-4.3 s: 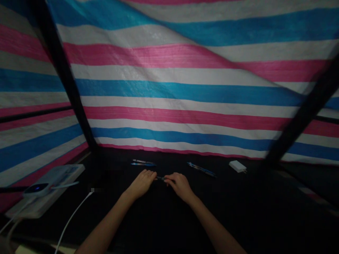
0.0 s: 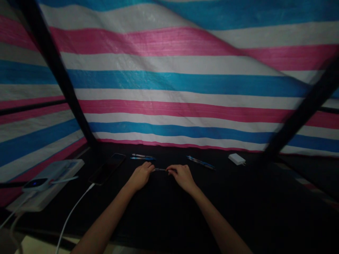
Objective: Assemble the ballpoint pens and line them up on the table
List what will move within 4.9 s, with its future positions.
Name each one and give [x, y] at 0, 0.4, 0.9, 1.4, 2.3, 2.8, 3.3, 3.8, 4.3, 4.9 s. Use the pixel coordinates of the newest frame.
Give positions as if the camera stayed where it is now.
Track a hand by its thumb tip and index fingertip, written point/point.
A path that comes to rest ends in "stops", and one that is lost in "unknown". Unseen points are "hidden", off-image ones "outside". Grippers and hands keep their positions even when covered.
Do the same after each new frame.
clear ballpoint pen with black grip: [160, 169] [161, 171] [160, 172] [161, 171] [160, 172] [161, 171] [161, 172] [161, 174] [162, 174] [173, 166]
left hand: [153, 170]/[154, 172] [156, 172]/[156, 174] [156, 172]/[156, 174] [156, 172]/[156, 173] [156, 172]/[156, 174] [157, 173]/[157, 173] [157, 174]/[159, 173] [157, 174]/[159, 172] [157, 176]/[161, 173] [147, 161]/[146, 156]
right hand: [169, 170]/[165, 170] [168, 172]/[164, 173] [166, 175]/[162, 172] [166, 174]/[165, 168] [166, 173]/[165, 171] [164, 174]/[164, 170] [166, 171]/[165, 175] [165, 172]/[164, 177] [165, 171]/[165, 180] [173, 167]/[170, 166]

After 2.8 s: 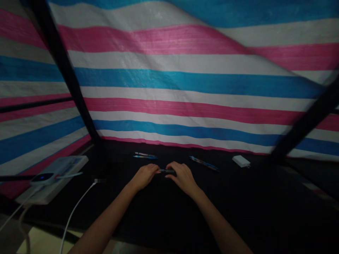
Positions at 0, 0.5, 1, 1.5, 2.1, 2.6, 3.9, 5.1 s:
clear ballpoint pen with black grip: [164, 171] [164, 171] [164, 173] [165, 174] [176, 165] [189, 164] [199, 166] [203, 164]
blue ballpoint pen: [145, 157] [145, 157] [145, 157] [145, 157] [145, 157] [145, 157] [147, 157] [165, 170]
left hand: [159, 172]/[160, 172] [160, 173]/[161, 172] [160, 173]/[161, 171] [160, 175]/[164, 173] [150, 160]/[149, 154] [145, 157]/[144, 153] [143, 159]/[142, 153] [160, 170]/[161, 170]
right hand: [167, 173]/[167, 169] [169, 170]/[168, 175] [167, 171]/[166, 177] [168, 170]/[167, 179] [176, 166]/[172, 166] [181, 161]/[184, 168] [191, 166]/[186, 162] [169, 171]/[167, 175]

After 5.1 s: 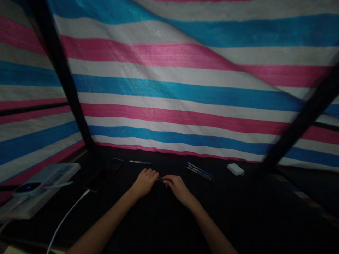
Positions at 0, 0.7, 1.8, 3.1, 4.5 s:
right hand: [165, 180]/[163, 184] [167, 179]/[165, 178] [166, 180]/[164, 173] [173, 176]/[169, 174] [170, 176]/[167, 175]

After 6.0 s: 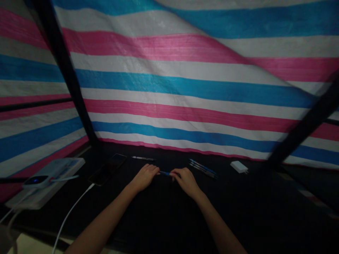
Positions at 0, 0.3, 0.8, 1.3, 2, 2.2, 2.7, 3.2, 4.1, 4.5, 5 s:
blue ballpoint pen: [165, 173] [164, 173] [166, 175] [187, 166] [198, 173] [199, 173] [199, 173] [205, 174] stops
clear ballpoint pen with black grip: [143, 158] [143, 158] [143, 158] [143, 158] [143, 158] [143, 158] [146, 159] [161, 173] [163, 173] stops
left hand: [158, 172]/[158, 175] [157, 172]/[158, 174] [163, 177]/[165, 173] [143, 161]/[144, 157] [145, 162]/[146, 161] [145, 162]/[146, 161] [141, 162]/[143, 157] [154, 170]/[155, 170] [156, 172]/[155, 175] stops
right hand: [170, 174]/[170, 176] [169, 175]/[167, 174] [166, 178]/[165, 176] [181, 164]/[184, 166] [183, 165]/[186, 170] [183, 165]/[186, 171] [189, 170]/[186, 166] [176, 170]/[174, 162] [168, 175]/[166, 175] [169, 174]/[166, 171] [168, 176]/[167, 166]

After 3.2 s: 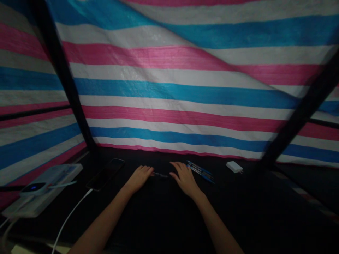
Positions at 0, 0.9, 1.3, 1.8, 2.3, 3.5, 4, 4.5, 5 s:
right hand: [173, 172]/[171, 164] [166, 177]/[163, 177] [166, 176]/[163, 173] [165, 178]/[164, 169] [165, 180]/[161, 175] [168, 178]/[164, 175] [167, 179]/[165, 176] [168, 177]/[168, 173] [169, 176]/[167, 168]

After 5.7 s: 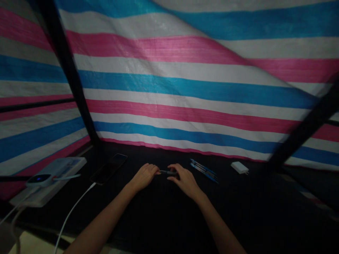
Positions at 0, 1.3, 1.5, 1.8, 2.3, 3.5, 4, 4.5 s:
clear ballpoint pen with black grip: [166, 172] [188, 171] [189, 170] [197, 174] [200, 176] [201, 173] stops
left hand: [160, 172]/[158, 173] [156, 169]/[155, 165] [156, 168]/[156, 162] [156, 169]/[156, 164] [156, 168]/[156, 166] [154, 166]/[154, 167] [156, 169]/[154, 170] [156, 169]/[153, 171]
right hand: [170, 175]/[169, 173] [178, 167]/[184, 171] [181, 166]/[184, 171] stops

